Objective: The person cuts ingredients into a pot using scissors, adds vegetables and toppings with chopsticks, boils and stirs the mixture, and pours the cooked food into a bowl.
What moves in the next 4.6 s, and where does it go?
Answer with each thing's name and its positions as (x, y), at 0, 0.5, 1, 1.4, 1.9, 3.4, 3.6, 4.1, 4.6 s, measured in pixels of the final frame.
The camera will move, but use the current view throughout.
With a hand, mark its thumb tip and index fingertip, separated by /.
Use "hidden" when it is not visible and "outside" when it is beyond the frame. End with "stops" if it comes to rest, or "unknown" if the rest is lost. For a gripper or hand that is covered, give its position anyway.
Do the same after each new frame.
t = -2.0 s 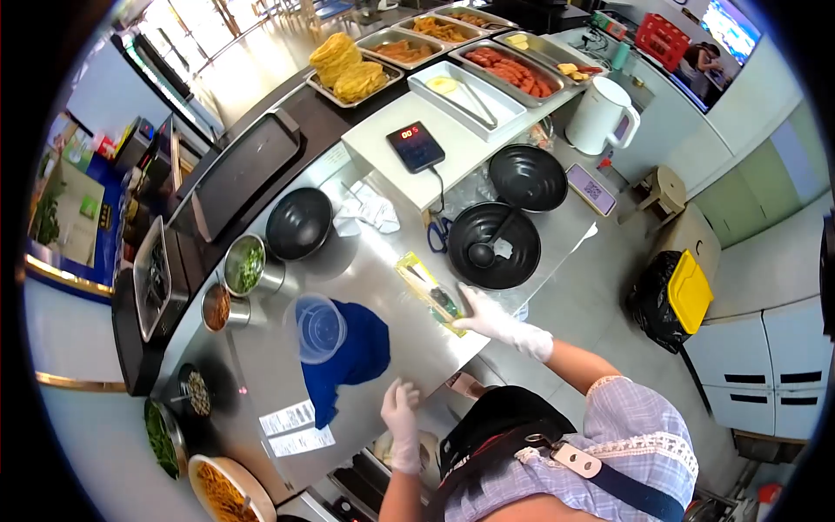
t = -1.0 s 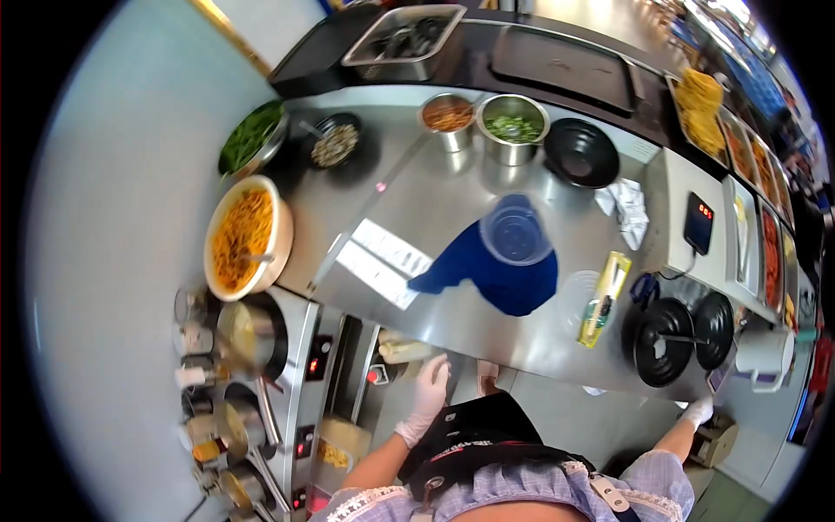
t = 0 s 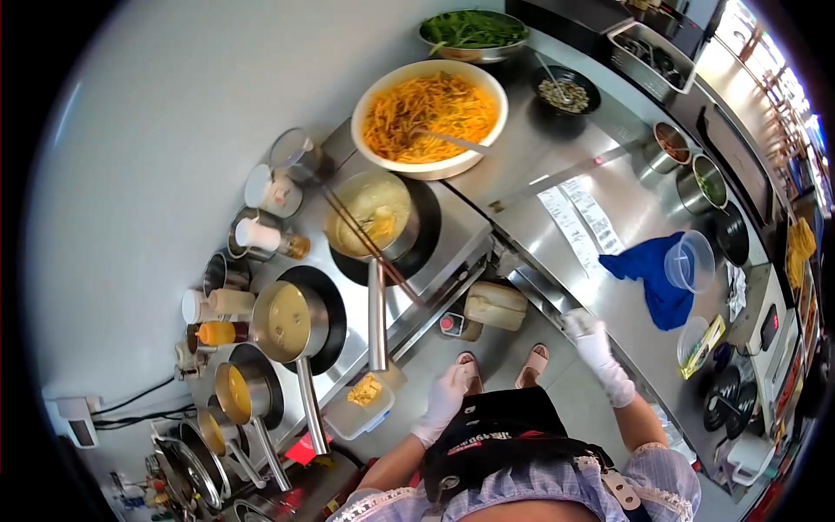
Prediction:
long brown wooden chopsticks: (374, 248) (367, 246) (414, 232) (438, 186) (514, 166) (554, 21) (554, 28) (569, 23) (578, 22)
bunch of leafy green stalks: hidden hidden hidden hidden hidden hidden (459, 39) (443, 24) outside
left hand: (463, 370)/(465, 368) (371, 376)/(381, 373) (362, 398)/(372, 394) (333, 389)/(340, 380) (305, 311)/(312, 305) (449, 16)/(445, 18) (459, 13)/(444, 18) (445, 2)/(444, 2) outside
right hand: (569, 318)/(566, 317) (397, 265)/(367, 256) (401, 242)/(395, 234) (432, 185)/(427, 181) (545, 142)/(536, 146) (561, 10)/(558, 10) (565, 18)/(564, 17) (583, 18)/(579, 14) (586, 14)/(581, 10)

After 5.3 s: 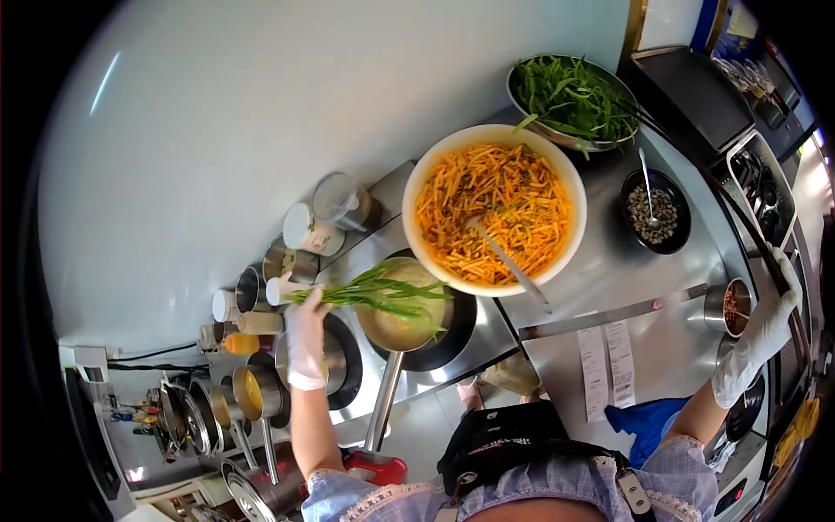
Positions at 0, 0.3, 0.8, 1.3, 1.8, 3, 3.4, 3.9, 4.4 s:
long brown wooden chopsticks: (724, 196) (667, 276) (464, 350) (421, 391) (399, 410) (406, 386) (426, 397) (426, 389) (444, 378)
bunch of leafy green stalks: (368, 294) (409, 287) (416, 290) stops
left hand: (319, 288)/(318, 283) (370, 297)/(370, 289) (380, 330)/(387, 321) (302, 418)/(302, 412) (296, 438)/(294, 433) (326, 466)/(325, 461) (331, 468)/(329, 463) (337, 468)/(335, 463) (346, 469)/(344, 463)
right hand: (792, 298)/(780, 258) (736, 366)/(724, 310) (485, 361)/(477, 354) (436, 403)/(429, 396) (406, 424)/(402, 413) (414, 395)/(412, 388) (435, 405)/(433, 398) (433, 395)/(428, 385) (459, 386)/(455, 381)

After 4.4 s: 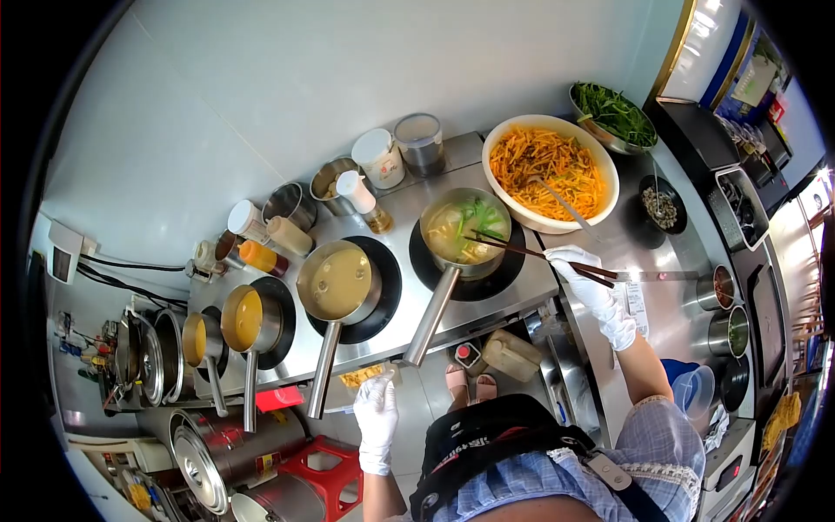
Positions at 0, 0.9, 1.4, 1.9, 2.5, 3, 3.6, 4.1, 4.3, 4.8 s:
long brown wooden chopsticks: (541, 256) (529, 249) (529, 256) (558, 253) (277, 359) (210, 400) (231, 379) (263, 353) (261, 360) (259, 360)
beige sauce squeeze bottle: (290, 236) (290, 236) (290, 236) (290, 236) (290, 236) (287, 235) (342, 213) (521, 223) (526, 207) (543, 215)
left hand: (390, 385)/(391, 376) (429, 344)/(433, 338) (394, 348)/(400, 343) (379, 349)/(387, 342) (298, 350)/(296, 334) (201, 397)/(211, 394) (206, 376)/(215, 374) (240, 347)/(253, 347) (248, 353)/(261, 353) (251, 353)/(262, 354)
right hand: (555, 263)/(552, 258) (535, 256)/(534, 249) (535, 260)/(534, 254) (594, 259)/(590, 257) (344, 317)/(331, 332) (281, 252)/(290, 223) (305, 230)/(326, 186) (502, 223)/(499, 212) (500, 209)/(501, 203) (530, 216)/(526, 201)

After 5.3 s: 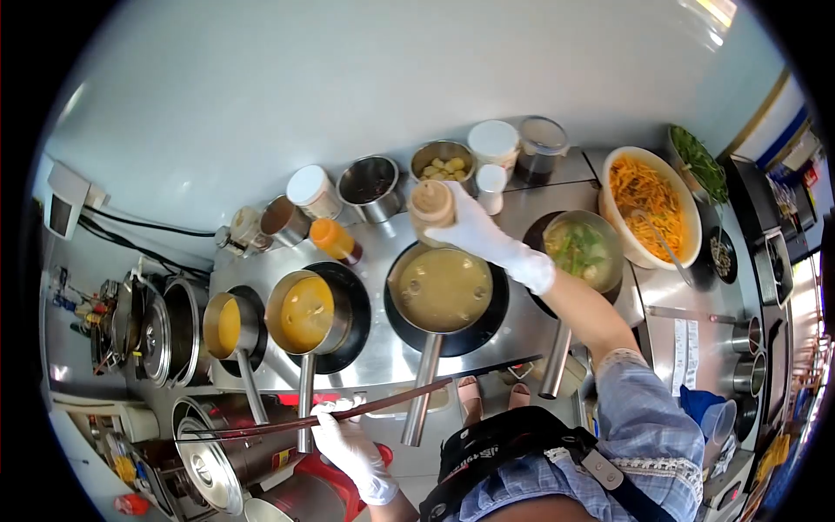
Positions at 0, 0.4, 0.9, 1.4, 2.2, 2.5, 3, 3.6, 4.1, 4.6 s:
long brown wooden chopsticks: (333, 415) (307, 417) (445, 467) (733, 351) (681, 365) (678, 363) (706, 338) (724, 357) (720, 402) (703, 388)
beige sauce squeeze bottle: (432, 211) (395, 214) stops
handful of yellow fried tofu skin: hidden hidden hidden hidden hidden hidden (408, 379) (413, 408) (577, 261) (582, 251)
left hand: (319, 412)/(331, 406) (301, 417)/(312, 410) (478, 472)/(486, 444) (428, 409)/(420, 398) (421, 364)/(418, 356) (416, 367)/(417, 360) (417, 385)/(409, 377) (434, 419)/(424, 407) (606, 303)/(604, 276) (547, 396)/(545, 396)
right hand: (431, 233)/(435, 189) (401, 222)/(410, 190) (531, 483)/(508, 462) (734, 426)/(735, 406) (677, 458)/(683, 445) (679, 463)/(684, 454) (715, 435)/(722, 416) (742, 432)/(741, 413) (741, 450)/(737, 438) (730, 432)/(725, 423)

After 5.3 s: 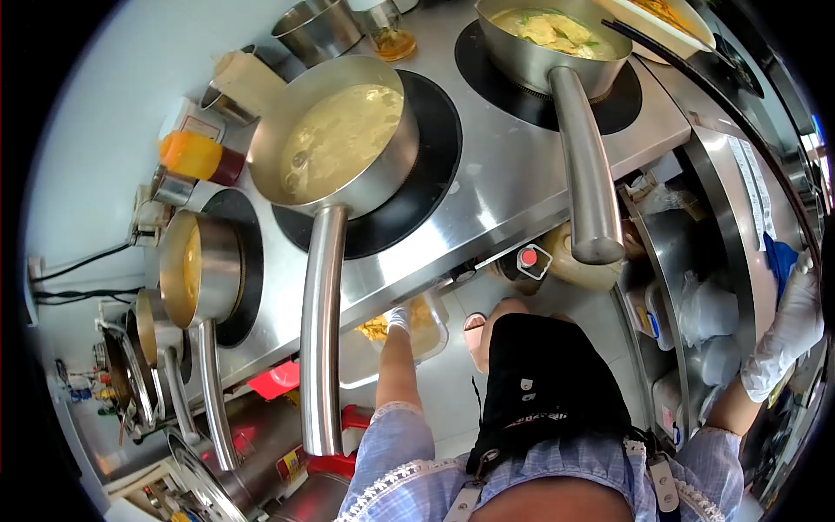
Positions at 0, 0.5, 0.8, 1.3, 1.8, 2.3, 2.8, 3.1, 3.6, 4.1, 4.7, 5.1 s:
long brown wooden chopsticks: (754, 137) (762, 111) (786, 105) hidden hidden (726, 33) (736, 27) hidden hidden hidden outside (90, 303)
oil spray bottle with white top: (382, 22) (382, 22) (382, 22) (382, 22) (382, 22) (382, 22) (382, 22) (382, 22) (382, 22) (382, 22) (382, 22) outside
handful of yellow fried tofu skin: hidden hidden hidden (420, 382) outside hidden hidden hidden hidden hidden hidden hidden
left hand: (411, 300)/(403, 299) (382, 320)/(376, 318) (353, 347)/(352, 343) (408, 376)/(412, 365) (535, 7)/outside (486, 180)/(463, 176) (430, 167)/(432, 161) (397, 160)/(409, 154) (396, 131)/(414, 133) (438, 86)/(447, 91) outside (72, 265)/(79, 285)

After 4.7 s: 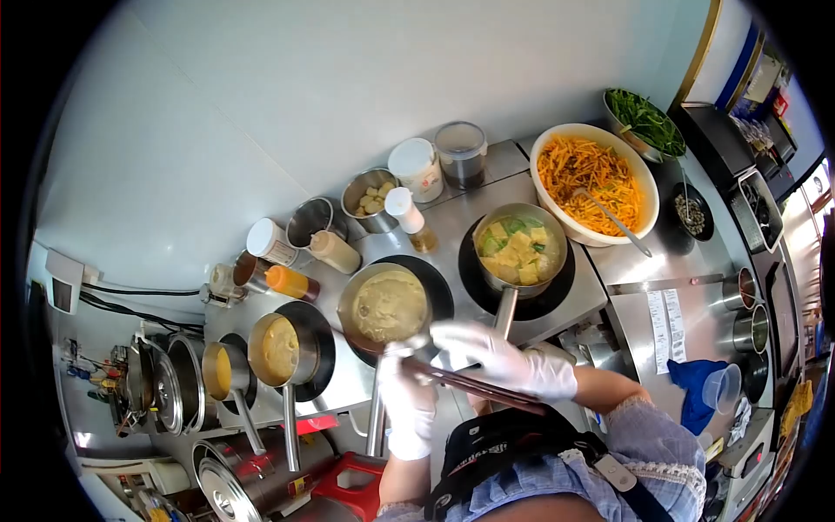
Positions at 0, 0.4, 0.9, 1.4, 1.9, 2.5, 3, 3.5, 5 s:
long brown wooden chopsticks: (437, 373) (337, 405) (331, 394) (364, 392) (346, 395) (398, 350) (502, 300) (432, 287) (550, 244)
oil spray bottle with white top: (410, 218) (401, 207) (570, 283) (571, 306) (436, 211) (398, 220) stops
left hand: (395, 348)/(406, 348) (312, 390)/(325, 398) (307, 379)/(317, 388) (337, 375)/(348, 385) (322, 379)/(335, 386) (375, 335)/(396, 341) (378, 399)/(355, 389) (388, 427)/(369, 420) (317, 439)/(298, 436)
right hand: (452, 359)/(440, 324) (388, 221)/(410, 183) (552, 267)/(559, 236) (552, 290)/(565, 272) (420, 219)/(422, 191) (449, 306)/(436, 267) (498, 305)/(491, 297) (418, 300)/(418, 297) (578, 241)/(565, 234)

